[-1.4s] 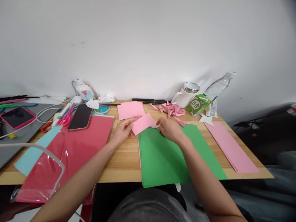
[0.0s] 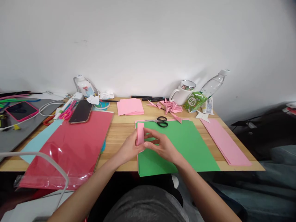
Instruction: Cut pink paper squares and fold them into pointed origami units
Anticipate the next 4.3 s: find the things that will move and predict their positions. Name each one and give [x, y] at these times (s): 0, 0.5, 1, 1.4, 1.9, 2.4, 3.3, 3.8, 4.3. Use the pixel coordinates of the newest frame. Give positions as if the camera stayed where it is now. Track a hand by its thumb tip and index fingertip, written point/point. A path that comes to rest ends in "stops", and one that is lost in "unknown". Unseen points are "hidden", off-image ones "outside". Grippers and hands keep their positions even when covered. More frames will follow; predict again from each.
pink paper square: [140, 134] [145, 132] [142, 142] [143, 145] [147, 141] [150, 138] [150, 135] stops
left hand: [151, 144]/[151, 130] [153, 147]/[141, 121] [150, 141]/[148, 128] [153, 147]/[142, 124] [145, 138]/[136, 123] [149, 157]/[154, 140] [150, 151]/[150, 141] [152, 166]/[151, 149] [152, 167]/[153, 150]
right hand: [143, 143]/[141, 129] [142, 142]/[141, 128] [145, 147]/[142, 133] [143, 154]/[139, 134] [155, 139]/[154, 126] [160, 138]/[154, 133] [155, 146]/[153, 149] [156, 143]/[153, 143] [159, 150]/[151, 143]

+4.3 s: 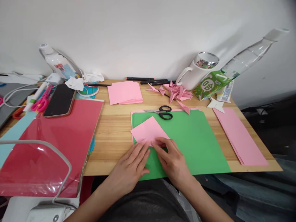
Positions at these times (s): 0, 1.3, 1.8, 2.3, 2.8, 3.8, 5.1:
left hand: [149, 171]/[151, 150] [154, 184]/[151, 152] [154, 182]/[151, 150] [153, 181]/[150, 150] [152, 181]/[153, 151] [156, 183]/[153, 150] [147, 164]/[145, 156]
right hand: [159, 151]/[149, 142] [159, 148]/[150, 141] [159, 150]/[151, 140] [164, 160]/[154, 148] [162, 159]/[154, 146] [155, 144]/[155, 146] [153, 143]/[154, 145]

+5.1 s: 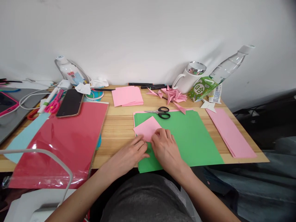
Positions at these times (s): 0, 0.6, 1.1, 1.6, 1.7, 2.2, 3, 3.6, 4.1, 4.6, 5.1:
pink paper square: [148, 129] [151, 129] [152, 133] [154, 134] [154, 134] [152, 133] stops
left hand: [149, 157]/[147, 150] [148, 154]/[149, 145] [143, 147]/[147, 140] [145, 146]/[148, 142] [146, 146]/[148, 143] [149, 146]/[148, 144] [149, 145]/[151, 140] [149, 145]/[150, 142] [149, 145]/[152, 141] [150, 153]/[151, 143] [150, 144]/[151, 142]
right hand: [154, 139]/[154, 141] [167, 135]/[162, 134] [159, 152]/[151, 147] [154, 150]/[152, 151] [154, 147]/[153, 148] [153, 141]/[154, 142] [154, 144]/[151, 142] stops

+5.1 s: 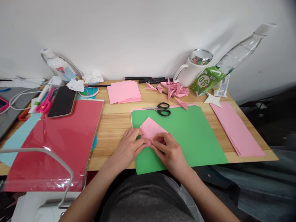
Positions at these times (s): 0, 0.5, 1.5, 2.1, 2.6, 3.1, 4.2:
pink paper square: [151, 131] [151, 131] [151, 132] [153, 133] [155, 139] [154, 137] [152, 135]
left hand: [148, 145]/[149, 142] [148, 144]/[149, 142] [148, 144]/[151, 140] [149, 144]/[150, 141] [145, 144]/[150, 142] [146, 145]/[149, 139] [150, 148]/[152, 136]
right hand: [153, 144]/[149, 143] [155, 144]/[150, 144] [156, 141]/[155, 145] [164, 141]/[164, 145] [170, 147]/[160, 145] [167, 148]/[155, 147] [152, 138]/[153, 138]

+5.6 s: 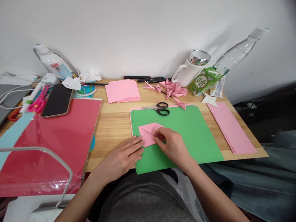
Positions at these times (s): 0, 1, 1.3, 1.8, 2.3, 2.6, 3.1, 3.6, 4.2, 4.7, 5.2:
left hand: [141, 157]/[147, 151] [143, 161]/[149, 145] [148, 167]/[151, 149] [148, 169]/[152, 150] [147, 168]/[150, 151] [146, 166]/[149, 151] [145, 170]/[151, 152] [144, 169]/[150, 152] [146, 173]/[152, 151] [148, 176]/[152, 152] [149, 177]/[153, 151]

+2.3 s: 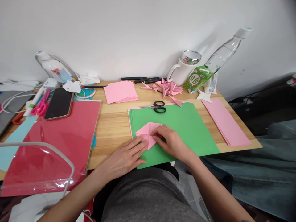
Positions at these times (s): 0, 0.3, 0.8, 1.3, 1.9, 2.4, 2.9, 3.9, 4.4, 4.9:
left hand: [146, 163]/[149, 147] [145, 162]/[148, 147] [145, 165]/[150, 148] [144, 164]/[149, 148] [145, 168]/[150, 147] [147, 171]/[151, 148] [148, 172]/[151, 147] stops
right hand: [155, 136]/[152, 138] [155, 137]/[152, 138] [155, 136]/[152, 138] [155, 137]/[152, 137] [154, 136]/[152, 137] [154, 136]/[152, 137] [154, 136]/[152, 137] [157, 136]/[158, 137] [153, 142]/[154, 144] [163, 135]/[162, 135]

